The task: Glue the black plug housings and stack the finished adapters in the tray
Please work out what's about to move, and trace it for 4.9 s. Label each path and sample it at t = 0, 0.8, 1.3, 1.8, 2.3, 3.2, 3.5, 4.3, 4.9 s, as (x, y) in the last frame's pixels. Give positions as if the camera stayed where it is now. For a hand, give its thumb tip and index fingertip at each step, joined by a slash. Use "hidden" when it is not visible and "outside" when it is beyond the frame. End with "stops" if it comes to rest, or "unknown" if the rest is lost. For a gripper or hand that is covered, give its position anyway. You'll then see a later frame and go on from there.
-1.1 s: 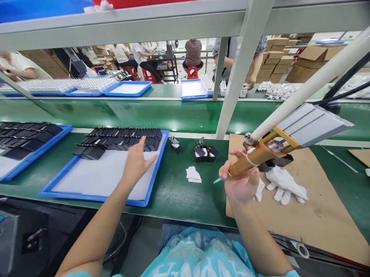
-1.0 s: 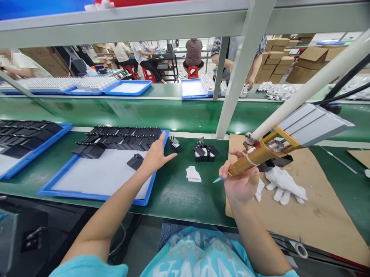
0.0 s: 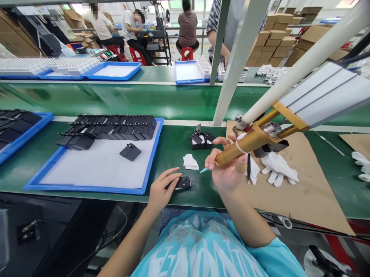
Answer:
gold pneumatic glue dispenser: (271, 129) (266, 134) (271, 134) (266, 131) (269, 131) (275, 130) (275, 130) (277, 130) (281, 131)
black plug adapter: (182, 183) (182, 181) (184, 182) (189, 180) (182, 179) (185, 175) (183, 176) (183, 177) (179, 178)
left hand: (176, 179)/(181, 176) (188, 185)/(183, 177) (190, 186)/(185, 177) (196, 182)/(192, 172) (187, 180)/(184, 173) (183, 177)/(189, 162) (186, 176)/(188, 169) (178, 165)/(182, 163) (173, 168)/(179, 165)
right hand: (246, 154)/(229, 141) (237, 162)/(218, 147) (241, 162)/(223, 144) (232, 161)/(213, 148) (246, 159)/(224, 139) (251, 156)/(233, 140) (251, 156)/(233, 145) (255, 155)/(238, 142) (256, 154)/(240, 142)

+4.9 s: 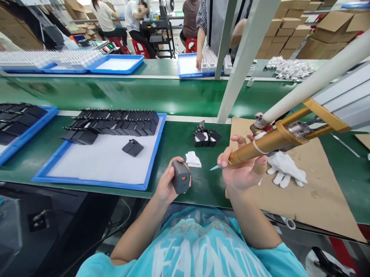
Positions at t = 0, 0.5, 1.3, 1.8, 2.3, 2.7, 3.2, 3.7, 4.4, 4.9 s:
gold pneumatic glue dispenser: (297, 130) (300, 127) (301, 125) (291, 131) (296, 128) (296, 127) (298, 131) (294, 132) (284, 128) (277, 126)
black plug adapter: (133, 148) (133, 148) (133, 148) (132, 144) (95, 131) hidden hidden hidden hidden hidden
black plug adapter: (181, 177) (178, 179) (174, 171) (139, 150) (102, 132) (102, 134) stops
black plug adapter: (198, 138) (198, 138) (198, 138) (198, 138) (198, 138) (198, 138) (194, 136) (177, 175) (184, 171) (186, 174)
left hand: (174, 165)/(182, 163) (169, 173)/(176, 165) (171, 167)/(173, 158) (144, 152)/(142, 144) (108, 136)/(96, 125) (111, 126)/(89, 114) (199, 145)/(195, 126) (180, 184)/(183, 166) (178, 169)/(180, 164) (191, 177)/(187, 167)
right hand: (265, 154)/(247, 141) (264, 154)/(244, 138) (265, 155)/(247, 138) (264, 156)/(248, 136) (265, 155)/(245, 137) (274, 154)/(249, 140) (275, 157)/(254, 145) (270, 158)/(251, 147) (255, 155)/(233, 142) (241, 157)/(225, 137)

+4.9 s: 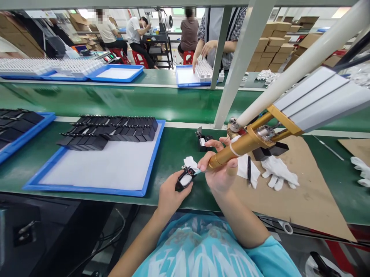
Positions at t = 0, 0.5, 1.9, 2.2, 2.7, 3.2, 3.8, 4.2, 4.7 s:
gold pneumatic glue dispenser: (265, 132) (268, 131) (294, 119) (278, 94) stops
black plug adapter: (185, 178) (186, 180) (183, 177) (187, 175) (197, 176) (198, 175) (183, 181) stops
left hand: (190, 182)/(186, 172) (190, 183)/(187, 174) (188, 180)/(186, 169) (190, 177)/(192, 166) (198, 180)/(202, 168) (197, 179)/(202, 169) (187, 182)/(184, 173) (184, 183)/(172, 168) (190, 192)/(177, 168)
right hand: (236, 159)/(221, 141) (238, 158)/(224, 140) (246, 146)/(259, 133) (243, 152)/(262, 139) (190, 186)/(193, 160) (193, 181)/(192, 163) (193, 172)/(187, 168) (180, 177)/(181, 172) (182, 178)/(181, 178)

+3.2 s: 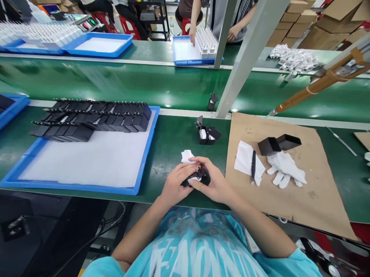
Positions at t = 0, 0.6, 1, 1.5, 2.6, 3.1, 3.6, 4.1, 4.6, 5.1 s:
black plug adapter: (197, 176) (179, 181) (176, 182) (178, 185) (183, 182) (166, 179) (155, 180) (82, 132) (85, 133) (89, 133)
black plug adapter: (212, 102) (212, 102) (212, 102) (212, 102) (212, 102) (212, 102) (212, 102) (212, 102) (107, 82) (132, 106)
left hand: (196, 178)/(201, 168) (184, 180)/(181, 171) (181, 181)/(167, 168) (188, 190)/(173, 165) (186, 190)/(186, 184) (157, 175)/(160, 175) (147, 181)/(146, 175) (92, 138)/(87, 137) (131, 94)/(117, 86) (138, 113)/(135, 98)
right hand: (191, 181)/(191, 161) (192, 172)/(185, 166) (176, 177)/(177, 171) (179, 178)/(177, 178) (181, 179)/(180, 178) (193, 170)/(187, 168) (189, 176)/(185, 172) (186, 179)/(181, 175) (188, 176)/(182, 171) (318, 104)/outside

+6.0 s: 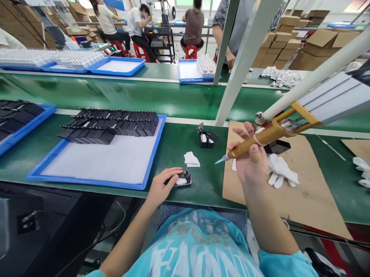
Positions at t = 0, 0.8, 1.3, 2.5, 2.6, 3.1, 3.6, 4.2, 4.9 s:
gold pneumatic glue dispenser: (289, 123) (298, 121) (302, 96) (302, 96) (302, 96) (285, 91) (285, 117) (286, 129) (279, 126)
black plug adapter: (182, 178) (187, 175) (208, 155) (204, 167) (204, 170) (198, 157) (195, 170) (192, 177) (197, 178)
left hand: (179, 178)/(182, 173) (189, 182)/(187, 168) (200, 162)/(209, 152) (206, 176)/(207, 156) (207, 178)/(210, 158) (202, 163)/(198, 152) (197, 176)/(194, 166) (196, 182)/(193, 170) (202, 180)/(199, 171)
right hand: (252, 145)/(246, 128) (248, 145)/(260, 131) (231, 151)/(238, 141) (219, 160)/(212, 161) (219, 159)/(211, 162) (251, 122)/(271, 101) (249, 142)/(238, 130) (244, 161)/(227, 152) (243, 160)/(226, 140)

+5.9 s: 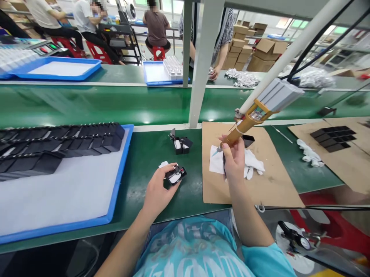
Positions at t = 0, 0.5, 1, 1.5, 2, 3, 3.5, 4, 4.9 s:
gold pneumatic glue dispenser: (256, 114) (240, 88) stops
black plug adapter: (175, 177) (177, 173) (176, 173) (178, 175) (176, 176) (160, 188) (163, 188) (166, 188) (146, 190)
black tweezers: (225, 163) (224, 159) (235, 169) (204, 180) (210, 176) (213, 173) stops
left hand: (179, 178)/(175, 169) (180, 176)/(176, 168) (179, 177)/(176, 168) (175, 177)/(178, 170) (181, 179)/(177, 169) (167, 185)/(170, 178) (160, 193)/(169, 175) (169, 189)/(173, 182) (137, 180)/(148, 173)
right hand: (225, 143)/(230, 133) (226, 163)/(223, 156) (235, 165)/(234, 164) (207, 183)/(209, 179) (213, 178)/(215, 175) (210, 164)/(211, 159) stops

